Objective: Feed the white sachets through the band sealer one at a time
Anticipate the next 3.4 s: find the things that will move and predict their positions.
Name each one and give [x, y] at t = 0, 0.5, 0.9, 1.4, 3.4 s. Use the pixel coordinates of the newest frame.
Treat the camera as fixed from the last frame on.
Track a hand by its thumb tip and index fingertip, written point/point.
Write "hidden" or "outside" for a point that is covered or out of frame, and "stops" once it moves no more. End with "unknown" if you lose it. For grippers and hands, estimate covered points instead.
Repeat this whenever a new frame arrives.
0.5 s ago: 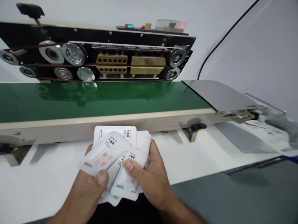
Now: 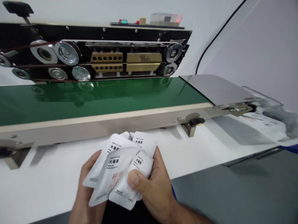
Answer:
bunch of white sachets: [120, 169] [119, 185] [116, 187] [105, 175] [101, 161]
white printed sachet: hidden hidden [121, 197] [127, 188] [176, 68]
left hand: [95, 182]/[97, 152] [117, 183]/[110, 160] [102, 188]/[115, 162] [114, 177]/[122, 158] [107, 164]/[98, 143]
right hand: [131, 176]/[137, 144] outside/[132, 149] [105, 201]/[118, 138] [121, 192]/[131, 157] [177, 64]/[179, 65]

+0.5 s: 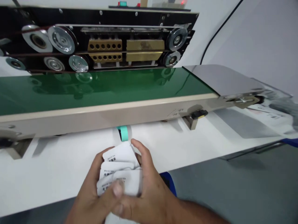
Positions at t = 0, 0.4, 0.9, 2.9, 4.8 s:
bunch of white sachets: [120, 174] [117, 176] [106, 164] [102, 152] hidden
white printed sachet: hidden [123, 186] [128, 178] [180, 56] [119, 62]
white printed sachet: hidden hidden hidden [118, 156] [180, 58]
left hand: [118, 172]/[112, 151] [103, 176]/[116, 153] [115, 167]/[123, 149] [108, 155]/[99, 136] unknown
right hand: [112, 211]/[134, 141] [107, 189]/[119, 130] [122, 181]/[132, 148] [182, 52]/[185, 52] [180, 52]/[180, 55]

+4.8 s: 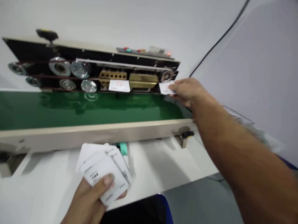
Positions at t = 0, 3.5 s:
white printed sachet: [167, 88] [48, 84]

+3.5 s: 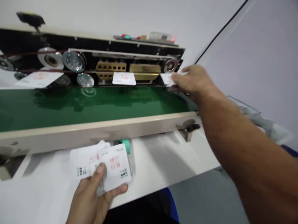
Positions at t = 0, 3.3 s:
white printed sachet: [169, 79] [49, 81]
right hand: [174, 76]/[176, 75] [143, 131]/[150, 118]

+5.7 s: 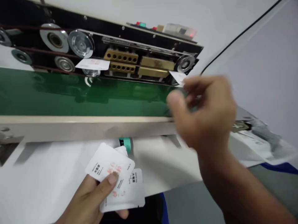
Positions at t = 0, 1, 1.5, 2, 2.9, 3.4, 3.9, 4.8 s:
bunch of white sachets: hidden hidden hidden [111, 168] [100, 168] [104, 169] [109, 171] [96, 169]
white printed sachet: hidden [179, 135] [200, 82] [176, 83] stops
white printed sachet: hidden hidden hidden [117, 177] [124, 159] [209, 91] [184, 79] [155, 78]
right hand: [172, 96]/[182, 83] [181, 137]/[185, 133] [197, 82]/[200, 78] [152, 143]/[164, 131] [125, 165]/[140, 141] [222, 90]/[230, 83] [190, 74]/[201, 68] [115, 191]/[119, 172]

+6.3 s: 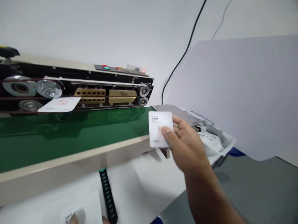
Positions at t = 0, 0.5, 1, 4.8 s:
white printed sachet: [161, 129] [152, 100] [124, 112] hidden
right hand: [160, 126]/[161, 119] [153, 100]/[152, 101] [119, 160]/[125, 151] [198, 133]/[200, 133]

